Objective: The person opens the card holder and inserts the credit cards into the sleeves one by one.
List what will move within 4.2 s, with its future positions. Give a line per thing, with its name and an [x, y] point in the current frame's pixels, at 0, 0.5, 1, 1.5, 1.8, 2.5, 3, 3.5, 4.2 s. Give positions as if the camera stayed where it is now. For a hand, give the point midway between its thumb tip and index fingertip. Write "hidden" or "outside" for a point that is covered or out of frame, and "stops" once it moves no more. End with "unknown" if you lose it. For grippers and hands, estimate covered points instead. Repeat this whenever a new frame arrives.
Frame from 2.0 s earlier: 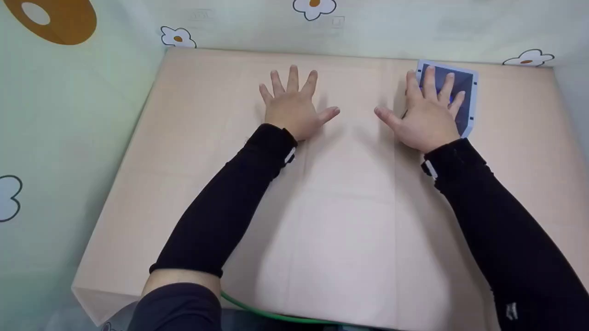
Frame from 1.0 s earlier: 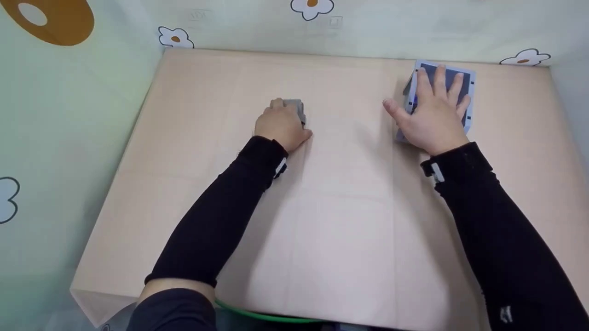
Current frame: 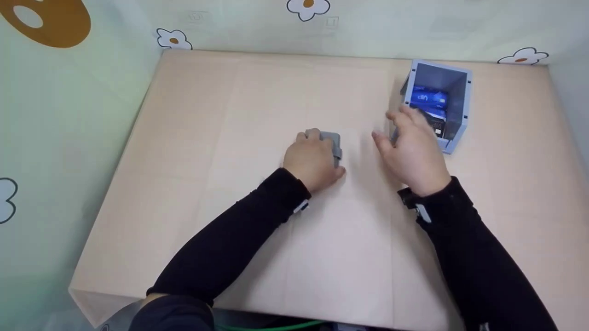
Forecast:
gray card holder: [323, 149] [346, 171] [353, 175] [353, 176] [354, 177] [356, 174] [352, 172] [347, 161] [338, 157]
left hand: [332, 161] [346, 181] [347, 179] [353, 184] [353, 185] [352, 183] [353, 175] [329, 154] [318, 153]
right hand: [377, 126] [357, 154] [353, 170] [352, 174] [352, 174] [369, 170] [375, 168] [378, 163] [379, 159]

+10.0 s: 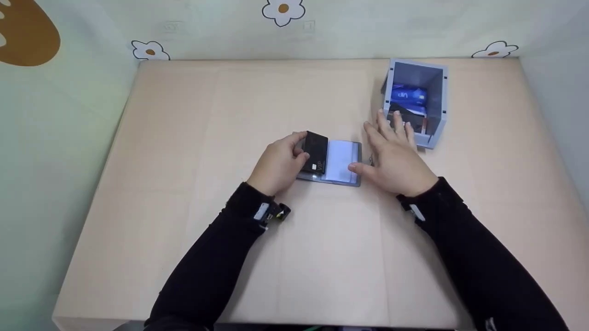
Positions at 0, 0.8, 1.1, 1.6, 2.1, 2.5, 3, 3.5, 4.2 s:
plain black chip card: [314, 153] [316, 157] [317, 157] [323, 158] [327, 159] [335, 160] stops
left hand: [304, 146] [307, 150] [308, 151] [312, 158] [316, 163] [327, 165] [340, 170] [348, 167] [345, 166]

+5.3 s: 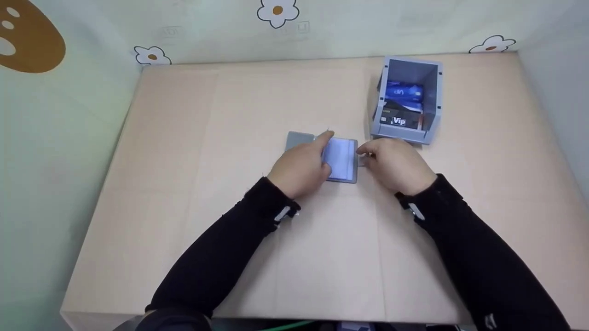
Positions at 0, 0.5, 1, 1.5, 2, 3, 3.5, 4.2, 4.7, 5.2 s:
black VIP card: [400, 118] [400, 118] [400, 118] [400, 118] [400, 118] [396, 116] [396, 116] [396, 116] [399, 116] [410, 91]
left hand: [323, 151] [300, 151] [295, 158] [295, 162] [297, 164] unknown
right hand: [358, 159] [359, 160] [361, 160] [370, 146] [400, 111] [400, 119] [399, 117] [399, 114] [399, 108] [415, 83]

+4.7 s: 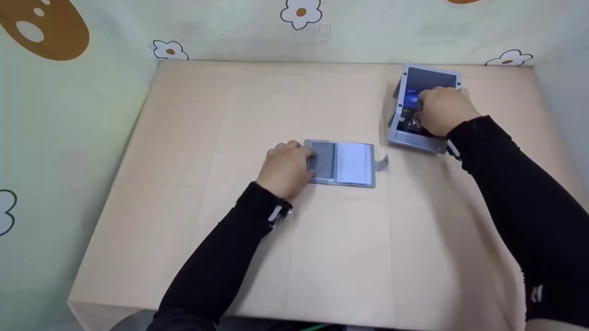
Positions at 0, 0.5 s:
black VIP card: [416, 124] [429, 99]
right hand: [415, 115] [434, 92]

